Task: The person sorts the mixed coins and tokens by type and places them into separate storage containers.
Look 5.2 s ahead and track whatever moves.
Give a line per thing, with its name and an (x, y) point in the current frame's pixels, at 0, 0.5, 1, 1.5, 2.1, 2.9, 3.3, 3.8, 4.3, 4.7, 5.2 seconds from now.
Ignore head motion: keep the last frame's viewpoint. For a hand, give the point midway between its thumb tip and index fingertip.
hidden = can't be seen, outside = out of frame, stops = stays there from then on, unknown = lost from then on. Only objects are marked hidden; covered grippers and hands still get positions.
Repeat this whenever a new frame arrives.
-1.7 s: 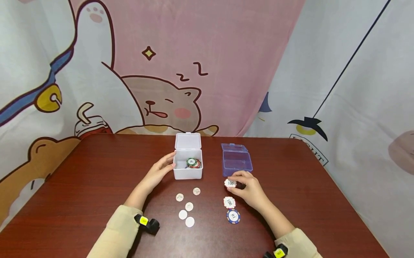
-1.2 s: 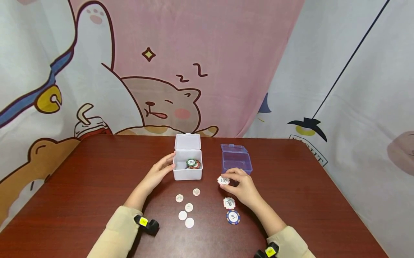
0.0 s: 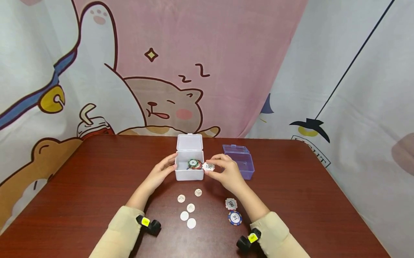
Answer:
white 100 poker chip: (208, 167) (199, 162) (195, 159) (193, 160) (193, 164) stops
right hand: (210, 168) (201, 163) (196, 160) (194, 160) (195, 160) (202, 163) (206, 169) (213, 176) (220, 183) (226, 189) (229, 197)

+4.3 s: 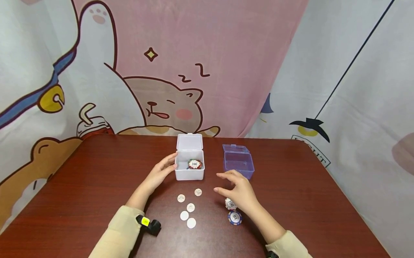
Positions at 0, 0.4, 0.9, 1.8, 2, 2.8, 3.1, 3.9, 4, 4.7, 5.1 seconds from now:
white 100 poker chip: (231, 204) (231, 204) (231, 204) (231, 203) (230, 204) (230, 203) (229, 203) (222, 194) (221, 192) (217, 187) (214, 185)
right hand: (220, 183) (226, 189) (229, 196) (231, 204) (231, 204) (230, 204) (230, 204) (222, 194) (221, 192) (215, 175) (216, 177)

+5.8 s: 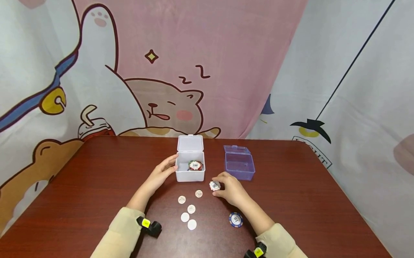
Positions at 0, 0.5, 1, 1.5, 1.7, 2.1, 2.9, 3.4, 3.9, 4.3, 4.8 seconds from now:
white 100 poker chip: (215, 186) (214, 188) (214, 189) (213, 183) (212, 179) (206, 168) (196, 160) (195, 162) (195, 165) stops
right hand: (217, 187) (217, 188) (217, 191) (216, 184) (215, 180) (208, 170) (199, 161) (197, 163) (200, 161) (205, 168) (212, 181)

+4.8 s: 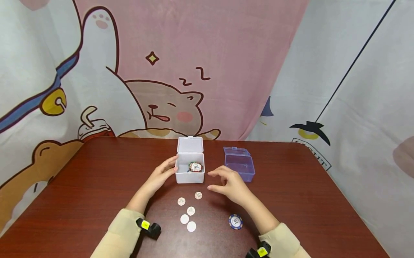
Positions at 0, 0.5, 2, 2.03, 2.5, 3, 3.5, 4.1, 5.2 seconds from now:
blue-rimmed poker chip: (235, 222) (235, 222) (235, 221) (235, 221) (236, 223) (235, 216) (229, 206) (217, 192) (205, 169)
right hand: (212, 182) (219, 194) (238, 224) (238, 224) (239, 225) (238, 219) (232, 208) (219, 193) (208, 170)

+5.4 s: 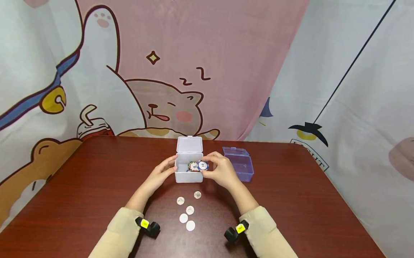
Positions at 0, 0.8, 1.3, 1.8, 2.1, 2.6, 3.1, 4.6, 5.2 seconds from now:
right hand: (205, 167) (199, 162) (198, 164) (198, 162) (199, 162) (205, 161) (217, 163) (261, 160) (257, 162)

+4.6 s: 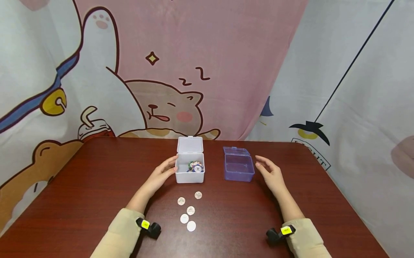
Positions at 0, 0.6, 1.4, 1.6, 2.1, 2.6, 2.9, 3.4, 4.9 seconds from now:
left hand: (181, 162) (182, 162) (181, 163) (181, 162) (177, 164) (176, 180) (179, 189) (185, 199) (183, 203)

